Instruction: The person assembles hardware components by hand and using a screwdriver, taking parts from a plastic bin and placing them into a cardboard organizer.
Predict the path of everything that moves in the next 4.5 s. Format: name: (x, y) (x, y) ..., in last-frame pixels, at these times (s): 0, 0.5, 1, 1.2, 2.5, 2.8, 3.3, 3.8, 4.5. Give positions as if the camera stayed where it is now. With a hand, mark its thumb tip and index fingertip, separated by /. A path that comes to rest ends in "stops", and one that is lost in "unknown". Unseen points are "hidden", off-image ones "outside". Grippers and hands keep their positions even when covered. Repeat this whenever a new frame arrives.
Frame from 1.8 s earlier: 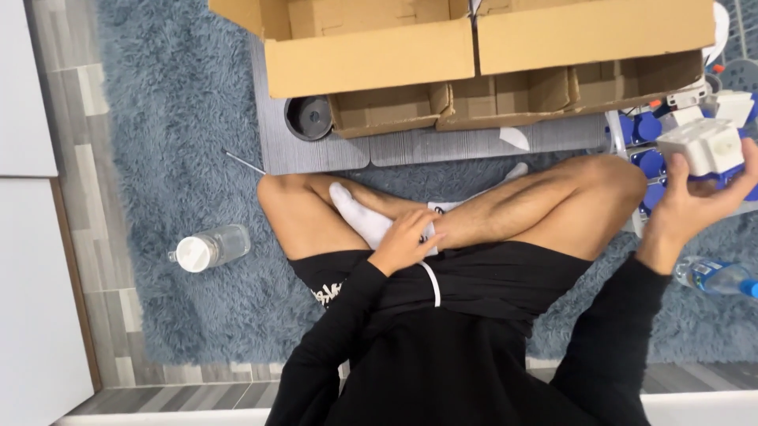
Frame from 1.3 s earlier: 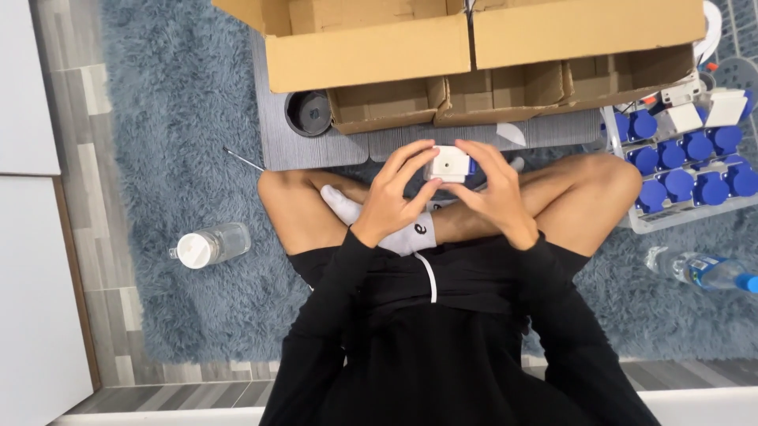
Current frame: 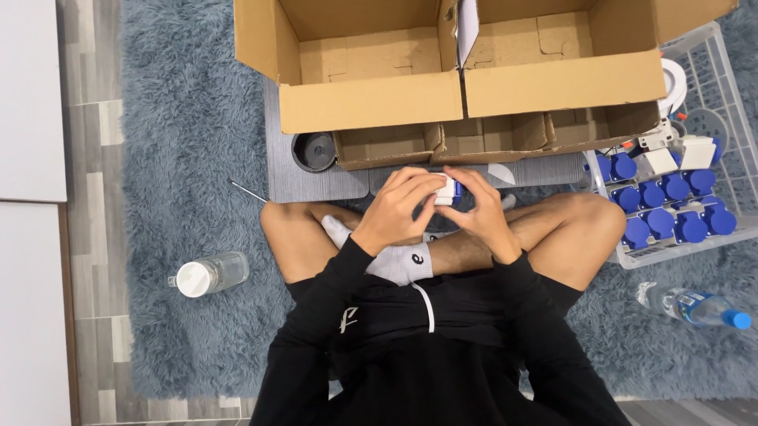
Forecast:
white plastic cable gland nut: hidden (432, 188) (431, 187) (430, 187) hidden hidden (462, 148) hidden hidden
left hand: (432, 195)/(445, 183) (450, 193)/(438, 177) (441, 193)/(445, 184) (447, 194)/(440, 176) (438, 193)/(441, 180) (446, 186)/(448, 181) (472, 154)/(472, 148) (326, 188)/(314, 182) (268, 196)/(260, 202)
right hand: (433, 205)/(446, 170) (433, 205)/(446, 171) (431, 206)/(445, 170) (432, 206)/(445, 170) (431, 206)/(445, 169) (430, 203)/(449, 164) (439, 213)/(472, 173) (451, 244)/(476, 218) (420, 254)/(422, 239)

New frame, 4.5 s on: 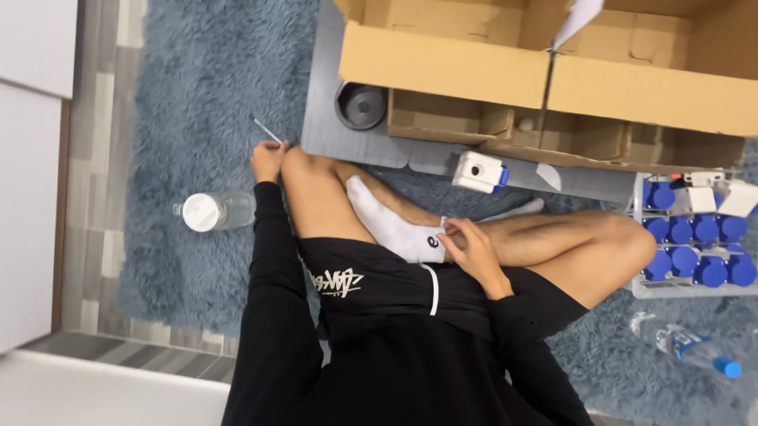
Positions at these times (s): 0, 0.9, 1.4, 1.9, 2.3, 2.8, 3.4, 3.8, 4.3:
white and blue industrial socket: (481, 173) (481, 173) (481, 173) (482, 175) (472, 175) (467, 174) stops
orange-handled screwdriver: (280, 142) (254, 166) (457, 250) (557, 236) (565, 228) (553, 221) (545, 217) stops
left hand: (288, 139)/(279, 144) (277, 152)/(262, 160) (493, 261)/(484, 252) (503, 213)/(501, 172) (491, 192)/(489, 162) (485, 190)/(483, 161) stops
right hand: (438, 237)/(444, 222) (442, 246)/(441, 237) (478, 276)/(480, 250) (610, 261)/(608, 248) (622, 245)/(618, 238) (608, 233)/(604, 227) (586, 228)/(581, 219) (574, 232)/(585, 214) (579, 223)/(583, 214)

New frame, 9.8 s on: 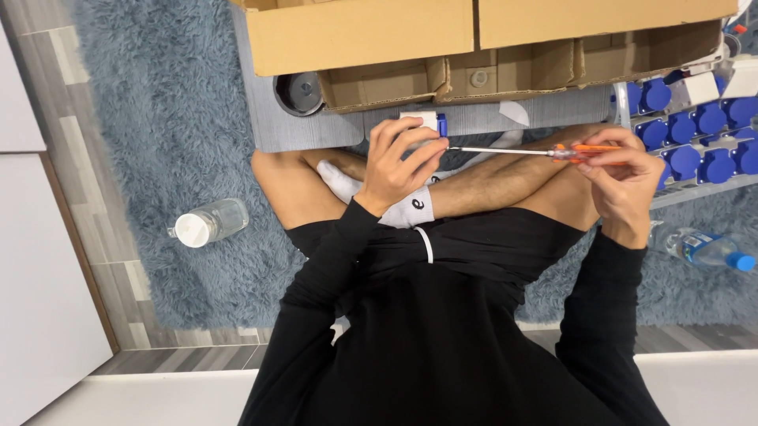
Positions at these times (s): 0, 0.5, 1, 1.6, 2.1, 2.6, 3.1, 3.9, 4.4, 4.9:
orange-handled screwdriver: (540, 153) (558, 133) (545, 137) (540, 149) (531, 155) stops
left hand: (441, 144)/(445, 144) (404, 103)/(398, 85) (437, 147)/(420, 111) (424, 147)/(425, 134) (445, 153)/(427, 130) stops
right hand: (575, 163)/(587, 160) (599, 151)/(606, 144) (607, 145)/(602, 139) (599, 151)/(594, 147) (586, 153)/(581, 147) (577, 145)/(569, 146) (565, 167)/(580, 157) (583, 137)/(556, 147) (563, 157)/(563, 144) (561, 161)/(565, 142)

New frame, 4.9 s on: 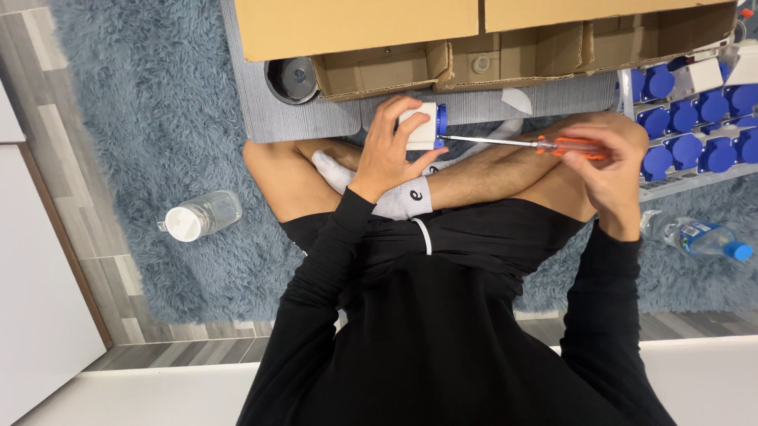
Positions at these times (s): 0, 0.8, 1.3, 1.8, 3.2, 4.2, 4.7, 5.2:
orange-handled screwdriver: (529, 144) (531, 146) (531, 148) (530, 150) (529, 146) (535, 146) (540, 147) (547, 141)
small metal screw: hidden (441, 136) (441, 136) (441, 137) (440, 137) (443, 134) (450, 138) (416, 93)
left hand: (446, 145)/(426, 117) (446, 144)/(425, 117) (446, 145)/(426, 116) (445, 145)/(425, 117) (446, 144)/(425, 117) (445, 146)/(430, 119) (434, 139)/(445, 137) (404, 93)/(402, 92)
right hand: (562, 151)/(567, 132) (569, 148)/(569, 140) (568, 148)/(569, 140) (573, 143)/(564, 144) (559, 160)/(573, 144) (568, 165)/(582, 158) (573, 162)/(586, 155) (582, 160)/(595, 154)

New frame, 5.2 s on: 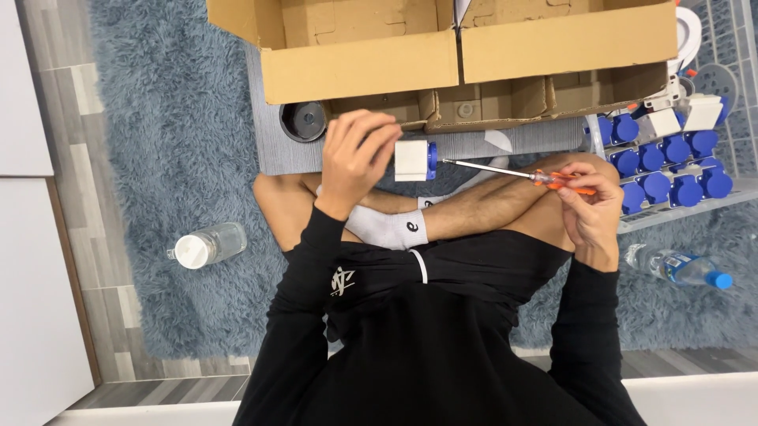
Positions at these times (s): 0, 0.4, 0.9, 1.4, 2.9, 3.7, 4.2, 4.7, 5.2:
orange-handled screwdriver: (526, 175) (529, 169) (532, 171) (527, 175) (514, 177) stops
small metal screw: (408, 132) (383, 100) stops
left hand: (397, 130)/(395, 129) (431, 175)/(413, 141) (430, 175)/(416, 143) (433, 177)/(415, 164) (432, 171)/(435, 159) stops
right hand: (558, 191)/(568, 186) (566, 188)/(575, 178) (584, 177)/(584, 171) (582, 179)/(582, 173) (565, 166)/(555, 172) (545, 184)/(553, 173) (549, 171)/(546, 169) (553, 163)/(544, 171) (554, 166)/(540, 162)

